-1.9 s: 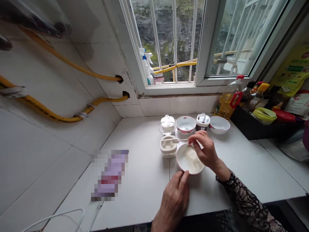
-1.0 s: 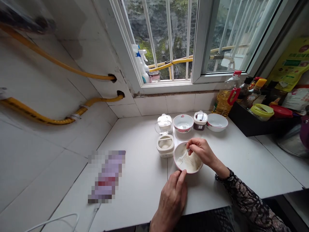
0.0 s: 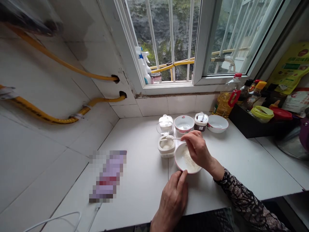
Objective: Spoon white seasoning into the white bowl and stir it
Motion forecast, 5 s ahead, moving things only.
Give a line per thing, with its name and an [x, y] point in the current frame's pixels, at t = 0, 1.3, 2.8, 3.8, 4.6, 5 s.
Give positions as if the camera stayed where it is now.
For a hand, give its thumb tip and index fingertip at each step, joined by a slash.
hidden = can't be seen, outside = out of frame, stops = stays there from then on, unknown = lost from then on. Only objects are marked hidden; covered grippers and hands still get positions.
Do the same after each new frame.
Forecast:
small white plastic spoon: [175, 139] [191, 156] [171, 143] [194, 148] [192, 149] [184, 139]
right hand: [186, 140]/[180, 142] [197, 147]/[194, 151] [183, 142]/[177, 146] [201, 140]/[197, 144] [201, 139]/[198, 142] [194, 134]/[191, 135]

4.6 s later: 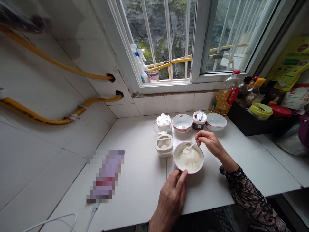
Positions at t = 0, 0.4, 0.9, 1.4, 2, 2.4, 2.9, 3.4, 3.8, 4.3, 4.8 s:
small white plastic spoon: [190, 148] [182, 138] [169, 141] [187, 147] [188, 147] [187, 152] [189, 149] [192, 150] [194, 147] [191, 152] [192, 152]
left hand: [180, 182]/[187, 171] [180, 182]/[187, 170] [180, 181]/[187, 170] [180, 182]/[187, 171] [181, 182]/[187, 170] [181, 181]/[187, 170] [183, 178]/[185, 171] [184, 172]/[181, 168] [182, 183]/[184, 170] [185, 185]/[192, 173] [181, 176]/[186, 169]
right hand: [199, 138]/[196, 140] [191, 133]/[189, 134] [181, 142]/[174, 145] [193, 141]/[190, 145] [195, 140]/[192, 143] [192, 143]/[190, 147] [196, 139]/[194, 140] [200, 141]/[197, 142] [201, 141]/[197, 144] [197, 148]/[192, 152] [200, 148]/[194, 152]

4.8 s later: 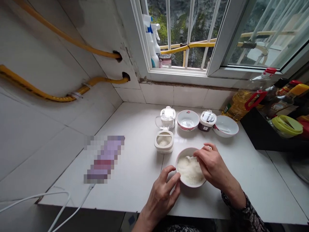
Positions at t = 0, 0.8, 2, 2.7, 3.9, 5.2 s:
small white plastic spoon: [192, 158] [187, 153] [188, 152] [167, 141] [188, 153] [172, 137]
white bowl of white granules: [191, 168] [188, 162] stops
left hand: [176, 180]/[181, 175] [176, 176]/[177, 168] [172, 177]/[177, 167] stops
right hand: [202, 156]/[194, 158] [196, 148]/[193, 148] [199, 148]/[199, 151] [181, 149]/[171, 148] [197, 148]/[193, 151] [184, 143]/[179, 141]

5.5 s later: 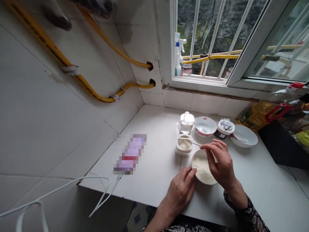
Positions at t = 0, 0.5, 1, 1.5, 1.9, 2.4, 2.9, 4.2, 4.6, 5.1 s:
small white plastic spoon: [193, 142] [207, 160] [209, 159] [208, 159] [194, 143] [210, 156] [206, 158] [205, 156] [191, 145] [206, 154]
right hand: [207, 150]/[200, 148] [216, 158]/[211, 160] [219, 156]/[214, 159] [220, 153]/[216, 155] [207, 151]/[198, 149] [222, 156]/[217, 155] [217, 156]/[212, 156] [219, 153]/[214, 154] [203, 152]/[195, 150] [220, 154]/[215, 153]

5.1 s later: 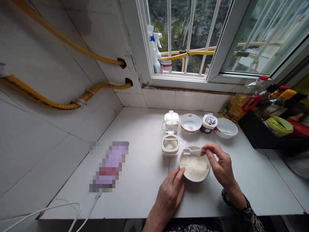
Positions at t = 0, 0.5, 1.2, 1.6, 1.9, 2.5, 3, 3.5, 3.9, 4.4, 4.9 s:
small white plastic spoon: [192, 151] [191, 156] [191, 158] [193, 158] [194, 154] [180, 143] [193, 155] [194, 156] [194, 157] [193, 152] [176, 144]
right hand: [205, 149]/[201, 149] [201, 152]/[196, 154] [200, 154]/[195, 156] [204, 152]/[201, 154] [206, 148]/[203, 150] [193, 150]/[187, 149] [201, 153]/[196, 155] [205, 151]/[202, 153] [206, 152]/[202, 154] [206, 147]/[203, 148] [189, 151]/[179, 150]

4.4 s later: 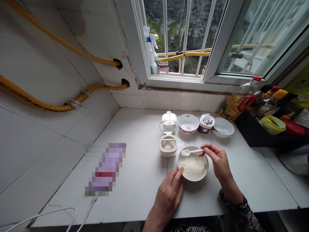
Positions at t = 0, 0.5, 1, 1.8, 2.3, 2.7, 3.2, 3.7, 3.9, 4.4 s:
small white plastic spoon: [191, 151] [174, 144] [194, 154] [193, 156] [191, 150] [172, 147] [193, 152] [190, 156] [192, 156] [191, 159]
right hand: [203, 146]/[201, 147] [187, 150]/[178, 150] [204, 151]/[200, 152] [204, 150]/[201, 152] [202, 145]/[200, 146] [187, 151]/[177, 151] [204, 150]/[200, 151] [199, 152]/[195, 154] [204, 151]/[200, 153] [199, 155]/[195, 158]

